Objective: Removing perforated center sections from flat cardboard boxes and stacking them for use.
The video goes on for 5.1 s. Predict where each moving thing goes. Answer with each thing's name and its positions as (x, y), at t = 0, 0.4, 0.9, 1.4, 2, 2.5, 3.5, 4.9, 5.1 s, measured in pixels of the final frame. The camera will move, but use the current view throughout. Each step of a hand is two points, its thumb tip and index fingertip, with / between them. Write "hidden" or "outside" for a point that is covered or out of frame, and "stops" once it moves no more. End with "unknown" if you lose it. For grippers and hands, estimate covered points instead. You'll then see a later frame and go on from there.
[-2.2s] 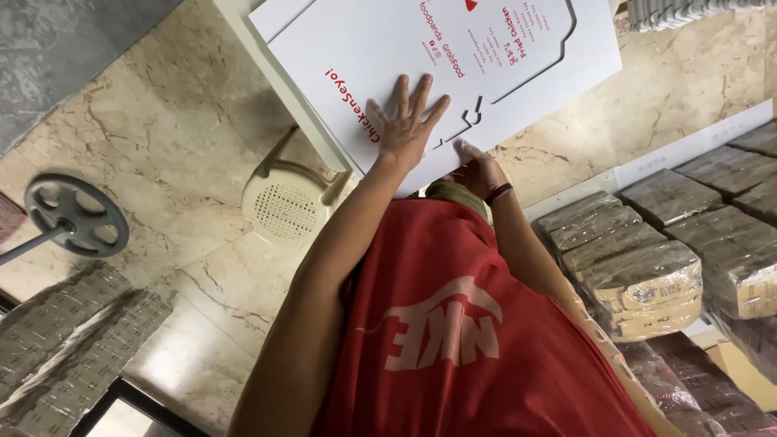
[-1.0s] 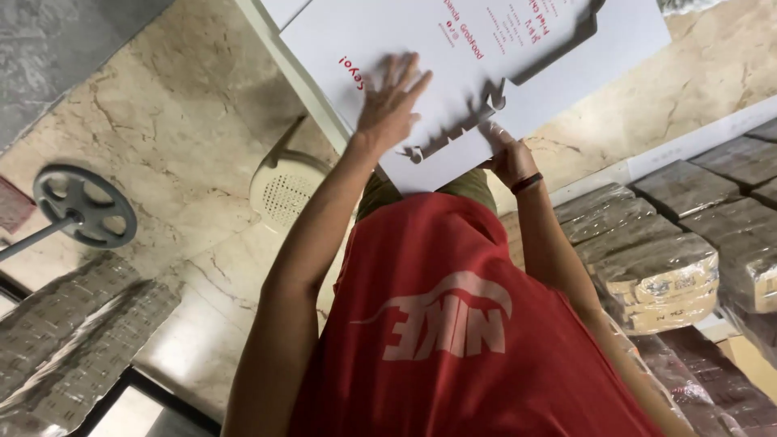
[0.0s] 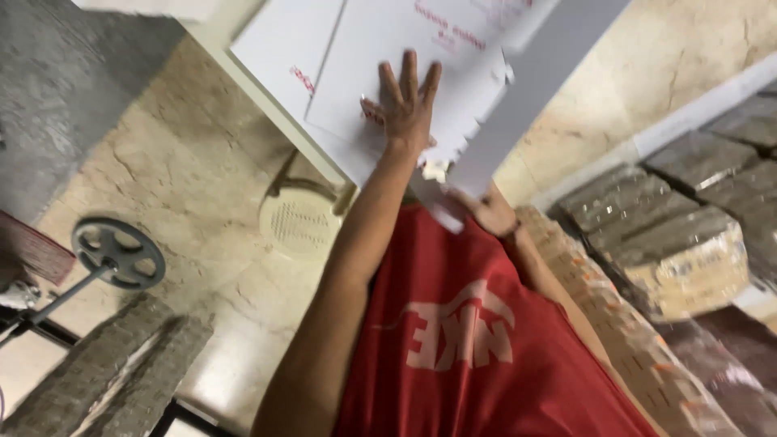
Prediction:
printed die-cut chicken box blank: (431, 61) (451, 40) (479, 59) (413, 84) (409, 89) (406, 59) (406, 54) (421, 42) (432, 33)
white cardboard outer border: (516, 115) (534, 109) (581, 77) outside outside outside outside outside outside
left hand: (434, 144)/(435, 63) (428, 86)/(410, 27) (408, 59)/(393, 65) (414, 176)/(411, 168) (390, 185)/(394, 181) (465, 187)/(458, 197) (515, 28)/outside (543, 64)/outside (549, 60)/outside
right hand: (449, 188)/(453, 175) (488, 180)/(471, 176) (527, 153)/(543, 150) (561, 27)/outside (540, 71)/(544, 73) outside outside (560, 40)/(557, 74) (569, 37)/(568, 70)

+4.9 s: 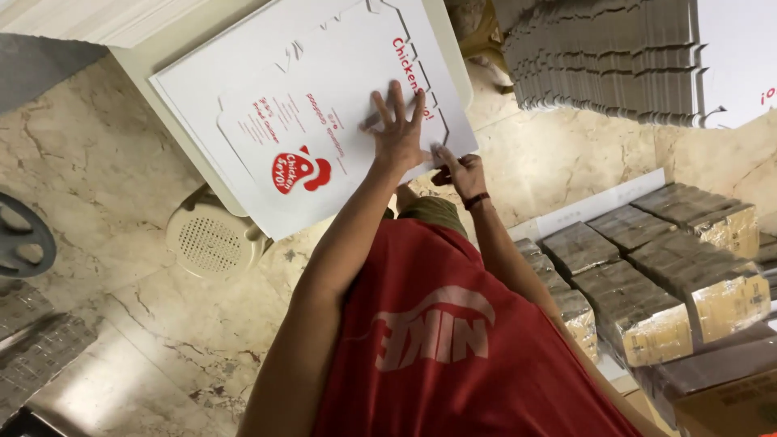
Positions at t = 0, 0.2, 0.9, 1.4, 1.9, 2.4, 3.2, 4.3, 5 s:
printed die-cut chicken box blank: (328, 115) (339, 110) (335, 122) (339, 114) (337, 118) (343, 118) (345, 120) (349, 124) (347, 117)
white cardboard outer border: (285, 30) (294, 30) (300, 37) (287, 53) (283, 56) (272, 70) (276, 66) (275, 68) (289, 38)
left hand: (428, 157)/(421, 94) (434, 154)/(430, 95) (413, 145)/(430, 95) (399, 164)/(415, 113) (390, 165)/(412, 117) (388, 166)/(412, 118) (389, 168)/(399, 124) (364, 173)/(379, 127) (287, 208)/(247, 188)
right hand: (436, 144)/(436, 168) (445, 143)/(445, 167) (442, 153)/(445, 162) (441, 151)/(437, 172) (420, 164)/(421, 178) (420, 160)/(420, 178) (416, 165)/(411, 188) (379, 189)/(370, 206) (467, 132)/(471, 130)

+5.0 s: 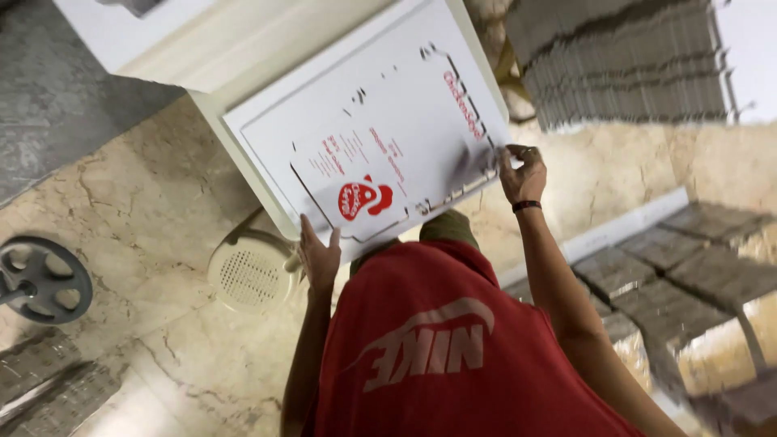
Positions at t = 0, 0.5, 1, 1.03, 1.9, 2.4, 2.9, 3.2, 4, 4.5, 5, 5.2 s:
printed die-cut chicken box blank: (386, 148) (390, 152) (390, 155) (393, 158) (392, 149) (392, 149) (392, 149) (392, 149) (388, 148) (450, 142) outside outside
white cardboard outer border: (346, 79) (346, 85) (349, 80) (348, 82) outside outside outside outside outside stops
left hand: (338, 230)/(302, 213) (324, 216)/(293, 218) (318, 220)/(282, 217) (317, 220)/(279, 219) outside outside (180, 52)/(180, 19) (184, 48)/(176, 18) (358, 198)/(315, 199) (360, 175)/(362, 137) outside outside
right hand: (504, 150)/(506, 149) (466, 123)/(490, 116) (482, 114)/(497, 94) (482, 114)/(498, 92) outside outside outside outside (456, 119)/(475, 100) (549, 136)/(549, 130) outside outside

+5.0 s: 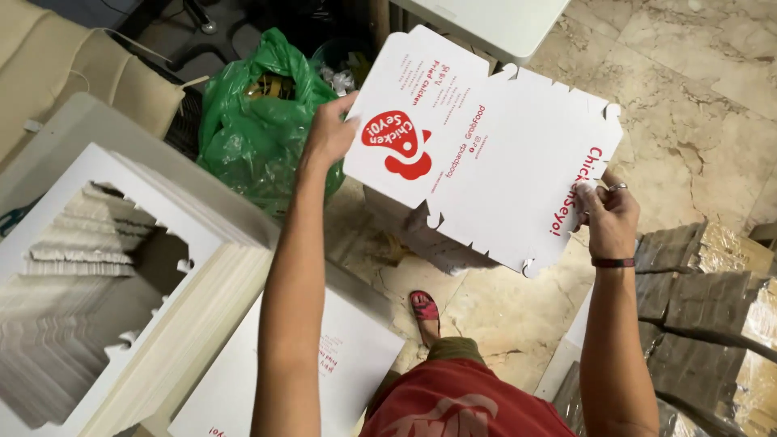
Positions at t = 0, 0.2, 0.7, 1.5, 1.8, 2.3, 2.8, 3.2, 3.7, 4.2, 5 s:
printed die-cut chicken box blank: (480, 148) (472, 155) (473, 158) (412, 235) stops
printed perforated cardboard sheet: (328, 358) (328, 358) (328, 358) (274, 382) (287, 381) (284, 382) (283, 383) (278, 386) (275, 386) (271, 389) (261, 393)
left hand: (368, 130)/(371, 98) (382, 142)/(369, 126) (389, 137)/(372, 132) (265, 429)/(236, 426) (223, 419)/(193, 407) (208, 415)/(194, 402) (207, 416)/(192, 407) (206, 415)/(191, 408) (207, 419)/(186, 407) (190, 423)/(183, 413) (175, 432)/(163, 409)
right hand: (583, 187)/(594, 169) (569, 179)/(575, 185) (574, 129)/(570, 132) (379, 320)/(385, 312) (391, 314)/(395, 310) (390, 328)/(399, 311) (390, 326)/(399, 312) (387, 330)/(395, 314) stops

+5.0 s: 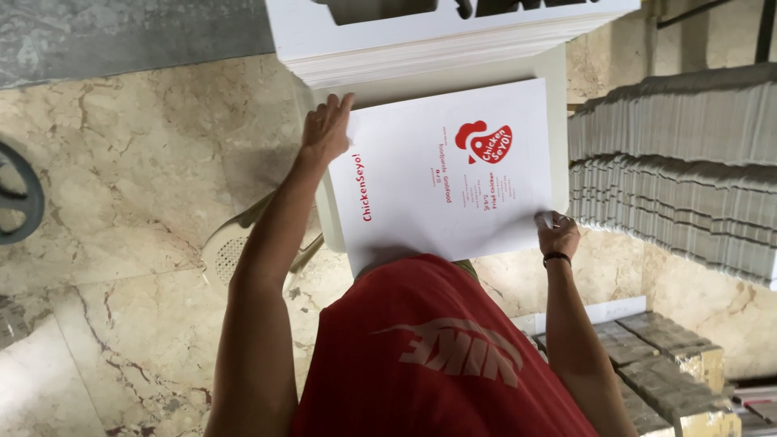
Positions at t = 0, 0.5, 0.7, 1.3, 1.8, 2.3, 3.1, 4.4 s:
printed perforated cardboard sheet: (439, 174) (436, 174) (435, 176) (445, 209) stops
left hand: (341, 132)/(347, 101) (340, 185)/(338, 182) (333, 206)/(340, 205) (350, 262)/(341, 249) (484, 235)/(457, 199) (508, 224)/(487, 175) (496, 192)/(522, 165) (441, 259)/(474, 226)
right hand: (539, 216)/(553, 213) (539, 220)/(549, 213) (541, 223)/(550, 215) (533, 253)/(526, 254) (528, 257)/(523, 252) (525, 252)/(521, 257) (513, 148)/(517, 165) (498, 268)/(500, 259)

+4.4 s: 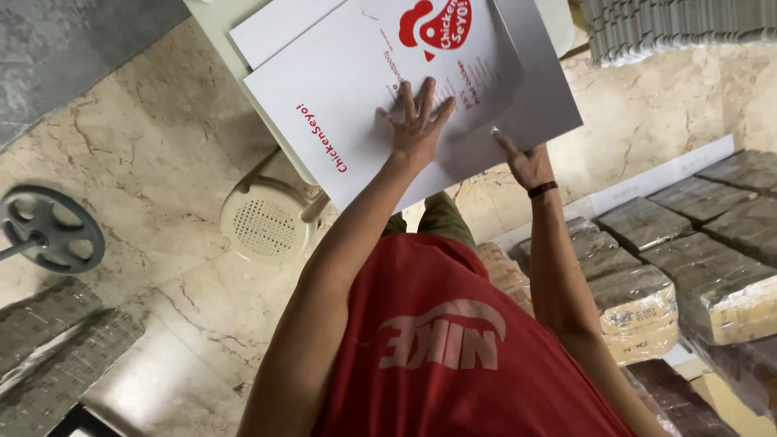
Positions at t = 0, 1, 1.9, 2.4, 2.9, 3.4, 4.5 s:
printed perforated cardboard sheet: (407, 85) (405, 79) (413, 90) (415, 87) (416, 90) (424, 91) (414, 105)
left hand: (427, 152)/(453, 97) (434, 139)/(456, 94) (412, 143)/(450, 98) (409, 141)/(446, 96) (387, 163)/(417, 123) (388, 169)/(415, 118) (362, 171)/(394, 130)
right hand: (494, 138)/(499, 129) (496, 152)/(486, 151) (442, 156)/(447, 167) (437, 165)/(440, 155) (433, 160)/(440, 161) (421, 184)/(421, 173) (411, 191)/(406, 184)

